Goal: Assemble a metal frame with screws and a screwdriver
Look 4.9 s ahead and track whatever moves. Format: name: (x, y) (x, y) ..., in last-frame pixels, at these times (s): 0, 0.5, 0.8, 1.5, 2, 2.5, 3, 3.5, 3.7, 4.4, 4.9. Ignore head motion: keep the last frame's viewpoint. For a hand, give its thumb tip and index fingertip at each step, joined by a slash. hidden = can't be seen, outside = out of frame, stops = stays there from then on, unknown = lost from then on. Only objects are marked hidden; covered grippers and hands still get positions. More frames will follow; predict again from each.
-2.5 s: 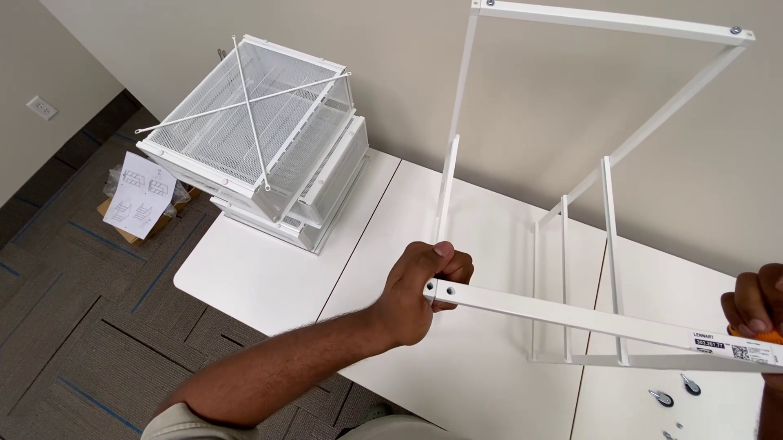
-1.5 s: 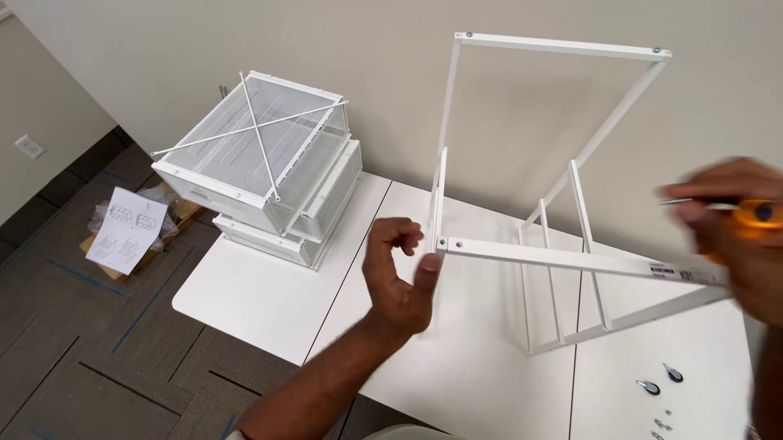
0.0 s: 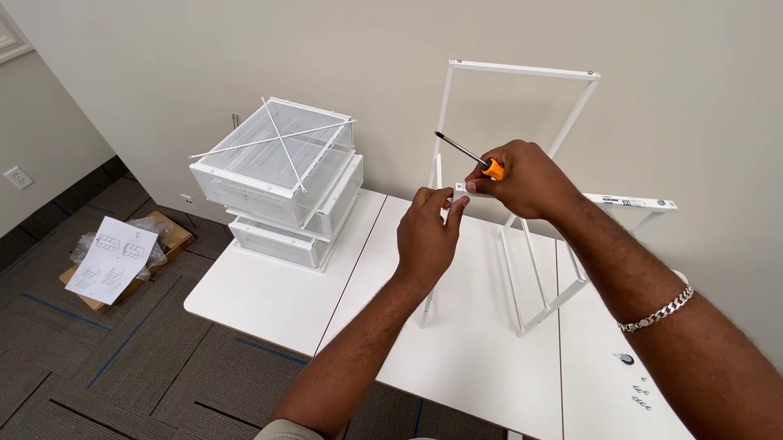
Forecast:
orange-handled screwdriver: (477, 160) (479, 160) (518, 142) (539, 124) (531, 119) (517, 123) (511, 126) (510, 127) (509, 128) (501, 129) (497, 130)
left hand: (462, 200)/(452, 192) (464, 204)/(449, 191) (475, 201)/(449, 181) (460, 201)/(456, 189) (458, 203)/(457, 193) (457, 203)/(455, 190) (457, 203)/(455, 189) (457, 204)/(454, 192) (457, 204)/(455, 191) (458, 204)/(456, 190) (469, 204)/(451, 169)
right hand: (475, 189)/(472, 187) (474, 185)/(470, 180) (519, 139)/(515, 142) (567, 117)/(549, 120) (549, 94)/(539, 93) (528, 101)/(521, 105) (523, 103)/(516, 108) (521, 107)/(512, 109) (523, 106)/(508, 110) (497, 107)/(523, 95) (477, 109)/(533, 105)

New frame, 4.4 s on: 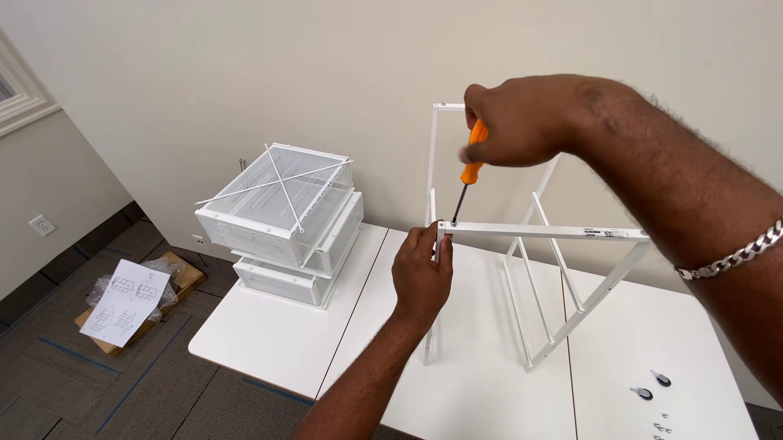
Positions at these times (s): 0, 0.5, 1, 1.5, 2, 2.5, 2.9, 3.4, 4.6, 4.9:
left hand: (444, 238)/(442, 225) (451, 238)/(433, 205) (463, 177)/(469, 170) (452, 169)/(479, 166) (460, 168)/(473, 170) (468, 218)/(450, 193) (477, 235)/(450, 246) (475, 233)/(439, 247) stops
right hand: (463, 150)/(490, 137) (445, 152)/(500, 146) (436, 146)/(483, 140) (442, 144)/(487, 146) (455, 147)/(477, 144) (463, 151)/(491, 142) (480, 156)/(493, 146) (450, 150)/(495, 146) (468, 163)/(483, 149) (458, 142)/(510, 139)

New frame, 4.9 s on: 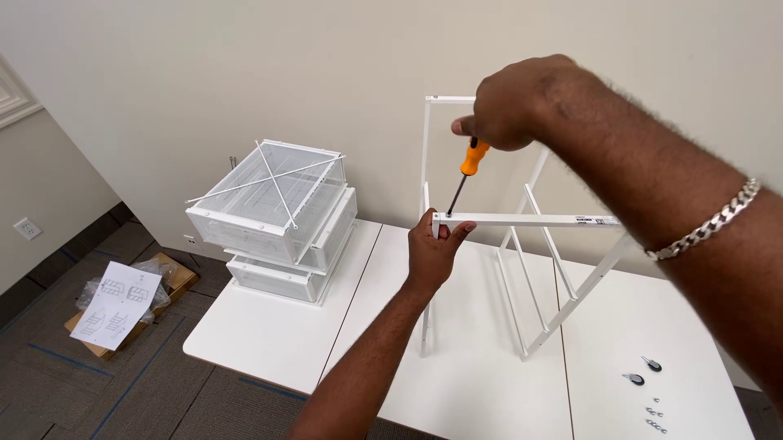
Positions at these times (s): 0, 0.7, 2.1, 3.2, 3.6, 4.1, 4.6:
white metal frame: (533, 220) (534, 220) (531, 220) (530, 221) (529, 220) (523, 217) (500, 217)
orange-handled screwdriver: (471, 163) (464, 164) (467, 165) (455, 166) (470, 163) (462, 157) (454, 159)
right hand: (453, 131)/(504, 127) (469, 151)/(480, 138) (453, 140)/(498, 140) (461, 152)/(468, 148) (459, 135)/(500, 136) (465, 96)/(455, 118) (445, 81)/(462, 113)

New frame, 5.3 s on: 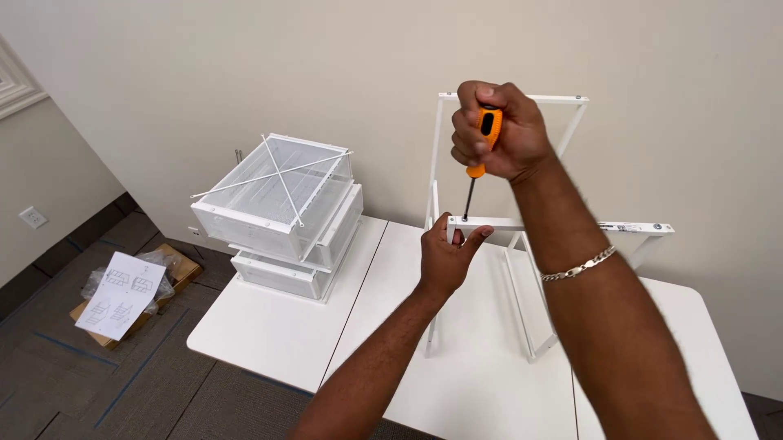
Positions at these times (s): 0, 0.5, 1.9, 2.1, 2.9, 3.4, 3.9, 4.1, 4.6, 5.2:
white metal frame: (520, 224) (551, 227) (524, 225) (519, 223) (520, 223) (523, 223) (529, 224) (531, 224) (572, 224) (524, 223)
orange-handled screwdriver: (478, 163) (492, 166) (486, 165) (486, 163) (482, 161) (491, 159) (497, 163) (493, 161) (481, 163) (481, 165)
right hand: (483, 93)/(467, 116) (539, 103)/(514, 118) (491, 88)/(503, 118) (500, 86)/(504, 114) (481, 94)/(458, 106) (501, 88)/(502, 116) (521, 97)/(498, 95) (508, 94)/(500, 107) (497, 79)/(483, 112) (486, 95)/(473, 113)

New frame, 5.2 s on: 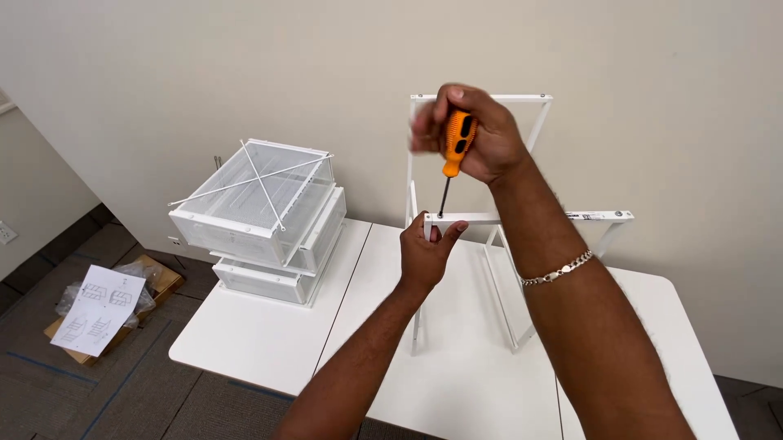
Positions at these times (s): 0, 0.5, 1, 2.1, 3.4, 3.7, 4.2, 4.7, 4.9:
white metal frame: (499, 218) (485, 216) (495, 216) (489, 215) (541, 213) (536, 213) (526, 213) stops
orange-handled screwdriver: (453, 161) (453, 160) (446, 158) (447, 154) (449, 159) (455, 161) (453, 209) (469, 152) (476, 125)
left hand: (464, 222)/(438, 240) (463, 222)/(436, 240) (466, 223)/(439, 241) (467, 220)/(436, 226) (466, 218)/(426, 238) (467, 217)/(431, 238) (460, 223)/(434, 236) (437, 234)/(428, 239) (442, 229)/(429, 239)
right hand: (454, 94)/(442, 111) (459, 78)/(465, 112) (430, 82)/(432, 108) (448, 85)/(432, 101) (457, 91)/(454, 116) (481, 101)/(474, 119) (507, 95)/(486, 126) (494, 86)/(476, 119) (486, 87)/(474, 127)

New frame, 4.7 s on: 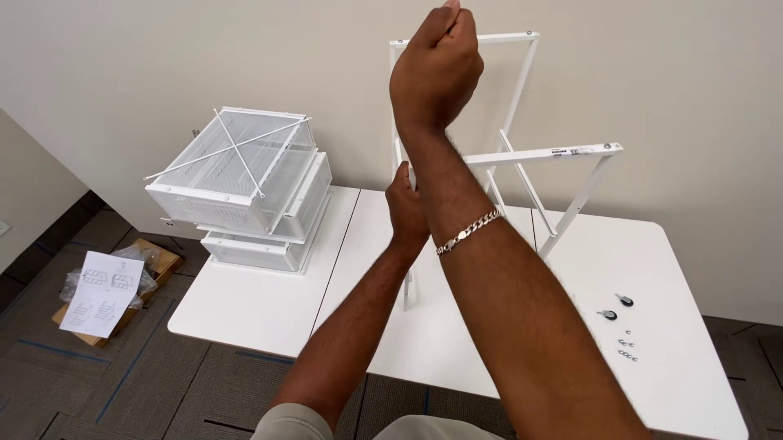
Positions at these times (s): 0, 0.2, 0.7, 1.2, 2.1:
white metal frame: (504, 156) (499, 158) (505, 158) (490, 174) (455, 168)
orange-handled screwdriver: (432, 88) (437, 56) (613, 259) (511, 328) (643, 173)
left hand: (417, 187)/(406, 193) (420, 182)/(407, 193) (453, 174)/(443, 160) (516, 175)/(491, 162) (355, 81)/(336, 111)
right hand: (455, 10)/(439, 52) (443, 9)/(435, 59) (649, 228)/(649, 224) (533, 298)/(516, 301) (624, 161)/(634, 164)

